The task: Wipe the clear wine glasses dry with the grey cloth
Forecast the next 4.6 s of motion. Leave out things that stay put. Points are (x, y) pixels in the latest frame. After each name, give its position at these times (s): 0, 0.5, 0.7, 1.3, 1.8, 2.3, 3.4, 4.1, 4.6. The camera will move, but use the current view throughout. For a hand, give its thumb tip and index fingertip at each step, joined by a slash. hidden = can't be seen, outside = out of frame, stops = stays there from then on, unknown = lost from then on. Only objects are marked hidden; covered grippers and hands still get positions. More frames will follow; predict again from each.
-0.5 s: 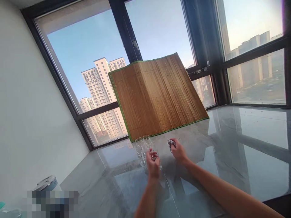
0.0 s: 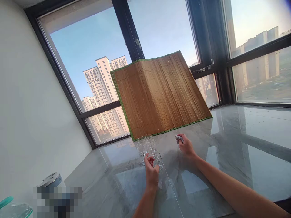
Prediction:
grey cloth: (179, 139) (177, 141) (176, 140) (167, 148) (171, 139) (171, 146) (170, 149) (164, 152) (167, 153)
clear wine glass: (150, 159) (150, 158) (156, 154) (161, 148) (163, 149) (165, 152) (165, 153) (156, 150) (162, 149)
left hand: (157, 165)/(149, 155) (153, 168)/(152, 163) (160, 159)/(159, 160) (160, 153)/(164, 156) (163, 156)/(164, 157) (164, 157)/(165, 158) (166, 157)/(168, 157) (166, 154)/(168, 154) unknown
right hand: (179, 139)/(177, 137) (179, 141)/(177, 133) (178, 141)/(177, 133) (166, 148)/(164, 136) (172, 141)/(169, 130) (171, 144)/(163, 137) (167, 140)/(165, 140) (164, 143)/(163, 142) (165, 152)/(164, 143)

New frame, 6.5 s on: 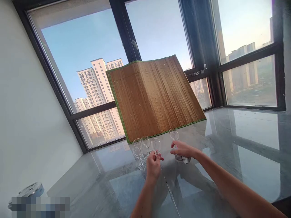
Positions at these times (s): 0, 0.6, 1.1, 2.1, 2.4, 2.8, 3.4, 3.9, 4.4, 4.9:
grey cloth: (183, 159) (167, 144) (166, 144) (167, 149) (171, 152) (166, 151) (165, 155) (168, 152) (169, 149) (170, 148)
clear wine glass: (156, 151) (164, 154) (164, 153) (163, 155) (166, 157) (162, 155) (163, 157) (165, 155) (166, 154) (167, 152)
left hand: (160, 152)/(161, 152) (163, 162)/(162, 159) (162, 161)/(162, 155) (159, 162)/(159, 155) (160, 163)/(161, 157) (157, 160)/(160, 155) (159, 162)/(162, 158) (164, 160)/(166, 160) (167, 159)/(167, 160) (168, 159)/(167, 157)
right hand: (172, 152)/(173, 149) (167, 145)/(165, 137) (166, 143)/(163, 137) (167, 142)/(163, 143) (169, 147)/(165, 144) (164, 148)/(160, 143) (163, 145)/(158, 144) (166, 138)/(162, 140) (168, 136)/(164, 136) (169, 136)/(165, 133)

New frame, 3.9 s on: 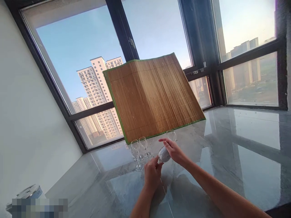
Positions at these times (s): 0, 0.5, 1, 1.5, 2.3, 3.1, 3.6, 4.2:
grey cloth: (165, 154) (166, 152) (166, 151) (169, 146) (169, 144) (176, 135) (160, 164) (156, 163)
clear wine glass: (162, 157) (163, 155) (164, 154) (164, 153) (170, 146) (176, 142) (179, 146) (179, 146)
left hand: (161, 162)/(163, 163) (164, 161)/(164, 163) (165, 161)/(164, 159) (164, 161)/(164, 158) (149, 154)/(150, 155) (181, 152)/(182, 151) (131, 159)/(124, 153) (133, 161)/(128, 154)
right hand: (163, 140)/(159, 142) (165, 138)/(161, 138) (166, 138)/(162, 135) (173, 135)/(170, 133) (171, 135)/(166, 136) (188, 129)/(182, 125) (155, 158)/(156, 163) (158, 165)/(154, 158)

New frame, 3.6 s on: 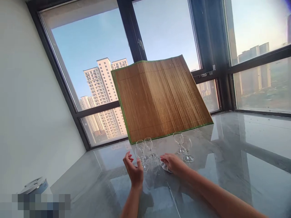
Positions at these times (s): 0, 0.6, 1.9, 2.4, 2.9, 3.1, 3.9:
grey cloth: (165, 167) (161, 166) (159, 150) (154, 153) (160, 148) (158, 151) (156, 154)
clear wine glass: (148, 163) (148, 163) (145, 156) (149, 157) (153, 159) (148, 155) (150, 157)
left hand: (136, 159)/(129, 153) (138, 162)/(132, 154) (147, 162)/(143, 153) (147, 165)/(149, 154) (150, 164)/(152, 154) (149, 160)/(146, 152) (146, 167)/(146, 155)
right hand: (161, 159)/(161, 165) (164, 168)/(158, 160) (157, 150)/(155, 146) (156, 155)/(151, 148) (162, 149)/(159, 143) (158, 153)/(157, 146) (157, 154)/(154, 147)

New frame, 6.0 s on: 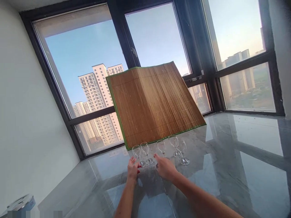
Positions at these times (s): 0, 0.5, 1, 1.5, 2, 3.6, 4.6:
grey cloth: (157, 165) (161, 165) (154, 161) (154, 155) (159, 150) (167, 143) (153, 166)
clear wine glass: (137, 156) (136, 160) (139, 156) (146, 160) (146, 157) (164, 154) (169, 154)
left hand: (139, 161)/(135, 156) (141, 161)/(137, 158) (140, 162)/(138, 156) (145, 169)/(151, 160) (143, 163)/(145, 153) (163, 166)/(162, 159) (151, 158)/(148, 154)
right hand: (160, 167)/(155, 159) (164, 166)/(161, 160) (157, 160)/(152, 152) (157, 155)/(152, 148) (159, 150)/(159, 144) (167, 143)/(172, 134) (157, 170)/(153, 162)

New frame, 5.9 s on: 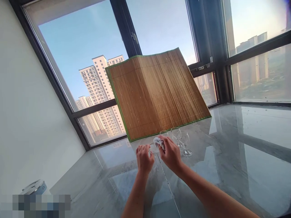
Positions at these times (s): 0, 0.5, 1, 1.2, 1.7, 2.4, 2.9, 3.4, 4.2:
grey cloth: (159, 143) (159, 148) (193, 120) (200, 127) (190, 132) (191, 134) stops
clear wine glass: (153, 148) (153, 150) (170, 157) (179, 161) stops
left hand: (150, 152)/(151, 149) (148, 153)/(150, 150) (175, 157)/(173, 158) (185, 161)/(180, 157) (183, 162)/(175, 153) (174, 170)/(169, 155) (174, 158)/(165, 145) (160, 145)/(161, 143) (161, 129)/(163, 130)
right hand: (160, 144)/(157, 137) (157, 150)/(154, 142) (189, 120)/(194, 116) (196, 125)/(199, 122) (189, 132)/(189, 129) (191, 133)/(191, 131) stops

